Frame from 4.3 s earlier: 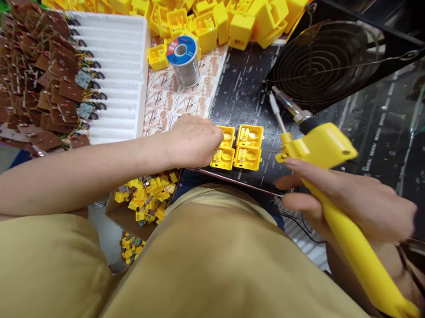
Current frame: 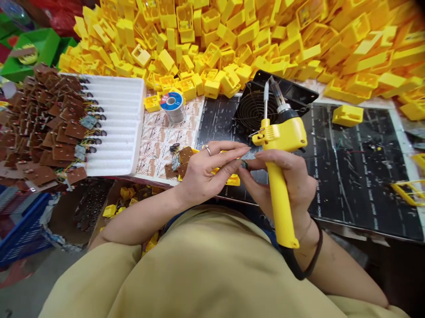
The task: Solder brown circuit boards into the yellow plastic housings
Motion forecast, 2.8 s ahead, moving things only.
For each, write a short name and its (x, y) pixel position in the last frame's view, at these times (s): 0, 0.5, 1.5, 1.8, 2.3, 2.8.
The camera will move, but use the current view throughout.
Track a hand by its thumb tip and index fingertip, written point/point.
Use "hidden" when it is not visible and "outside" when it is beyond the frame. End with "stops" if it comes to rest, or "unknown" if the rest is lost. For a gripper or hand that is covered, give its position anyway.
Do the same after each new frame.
yellow soldering gun: (280, 137) (296, 140) (287, 189) (273, 189) (266, 185) (267, 184)
left hand: (243, 162)/(255, 157) (230, 162)/(231, 164) (217, 162)/(216, 167) (217, 162)/(216, 167) stops
right hand: (239, 169)/(255, 157) (241, 172)/(252, 154) (286, 203)/(297, 180) (276, 205)/(284, 202) (272, 203)/(278, 198) (273, 203)/(279, 200)

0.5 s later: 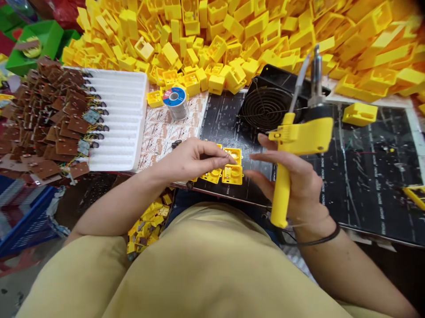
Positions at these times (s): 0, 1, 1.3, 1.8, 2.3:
yellow soldering gun: (302, 139) (290, 190) (275, 189) (268, 185) (270, 184)
left hand: (232, 161)/(232, 163) (219, 160)/(218, 165) (219, 160)/(218, 165) (220, 160)/(219, 164) (221, 160)/(220, 162)
right hand: (243, 171)/(255, 153) (289, 204)/(302, 181) (278, 206)/(287, 203) (274, 203)/(280, 199) (275, 203)/(282, 201)

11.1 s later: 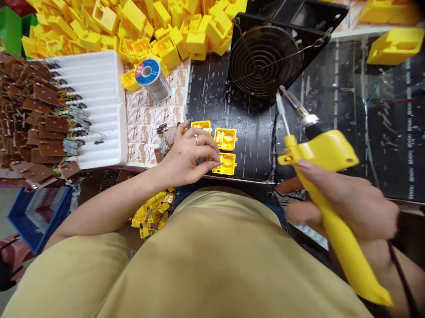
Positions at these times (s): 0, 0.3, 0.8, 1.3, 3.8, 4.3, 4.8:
yellow soldering gun: hidden (241, 141) (272, 157) (310, 174) hidden (403, 146) hidden
solder spool with blue label: (152, 79) (152, 79) (152, 79) (152, 79) (152, 79) (150, 76) (205, 119)
yellow plastic housing: (225, 163) (221, 164) (223, 159) (222, 160) (176, 190) hidden hidden
yellow plastic housing: (201, 128) (201, 128) (201, 128) (201, 128) (159, 174) hidden hidden
left hand: (218, 161)/(216, 165) (215, 159)/(214, 164) (212, 157)/(208, 163) (215, 155)/(213, 160) (163, 195)/(172, 170) (161, 83)/(140, 53) (213, 127)/(236, 86)

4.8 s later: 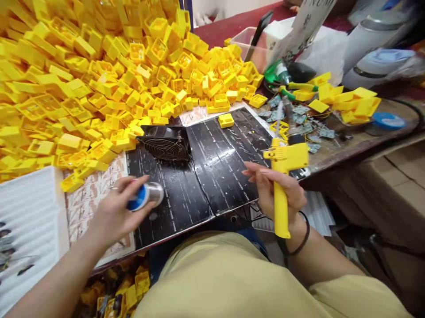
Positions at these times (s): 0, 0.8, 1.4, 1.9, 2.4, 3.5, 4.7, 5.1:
yellow soldering gun: (287, 158) (340, 141) (243, 168) (190, 185) (186, 185) (163, 187) (171, 191) (181, 190)
solder spool with blue label: (144, 196) (268, 157) stops
yellow plastic housing: (226, 120) (229, 116) (216, 189) (180, 202) (176, 206) (167, 212) (186, 209) (196, 207)
yellow plastic housing: hidden hidden hidden hidden (150, 199) (153, 205) (177, 209) (184, 207)
yellow plastic housing: hidden hidden hidden hidden hidden hidden (127, 230) (132, 223)
left hand: (151, 200)/(152, 173) (234, 126)/(235, 116) (202, 184)/(210, 175) (146, 150)/(138, 129) (145, 215)/(155, 200) (147, 217)/(148, 196) (137, 232)/(133, 210) (135, 230)/(135, 208)
right hand: (255, 180)/(258, 174) (287, 155)/(300, 145) (214, 206)/(219, 191) (182, 210)/(174, 205) (179, 215)/(168, 209) (163, 228)/(156, 212) (177, 221)/(160, 213) (181, 217)/(170, 211)

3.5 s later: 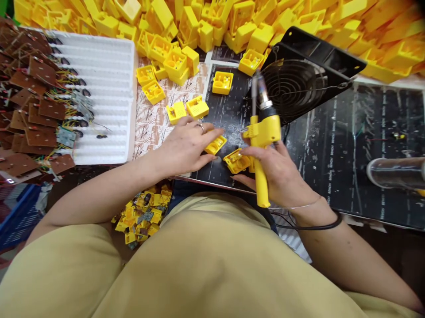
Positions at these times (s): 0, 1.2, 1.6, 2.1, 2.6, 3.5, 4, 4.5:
yellow soldering gun: (264, 133) (264, 142) (268, 147) (280, 144) (268, 185) (257, 139) (256, 159) (255, 177)
yellow plastic housing: (237, 161) (254, 168) (258, 172) (266, 168) (278, 166) stops
yellow plastic housing: (215, 144) (241, 163) (242, 164) (252, 161) stops
yellow plastic housing: hidden (187, 153) (195, 150) (206, 155) stops
brown circuit board with wires: hidden hidden hidden hidden (86, 128) (181, 147) (185, 147) hidden
left hand: (215, 154)/(221, 132) (194, 160)/(195, 138) (194, 158)/(197, 137) (120, 129)/(130, 127) (90, 120)/(99, 120) (193, 153)/(195, 153) (199, 153)/(199, 154) (198, 151)/(197, 152)
right hand: (231, 174)/(236, 155) (239, 174)/(240, 158) (240, 172)/(237, 161) (243, 174)/(247, 152) (224, 178)/(237, 146) (230, 168)/(235, 163) unknown

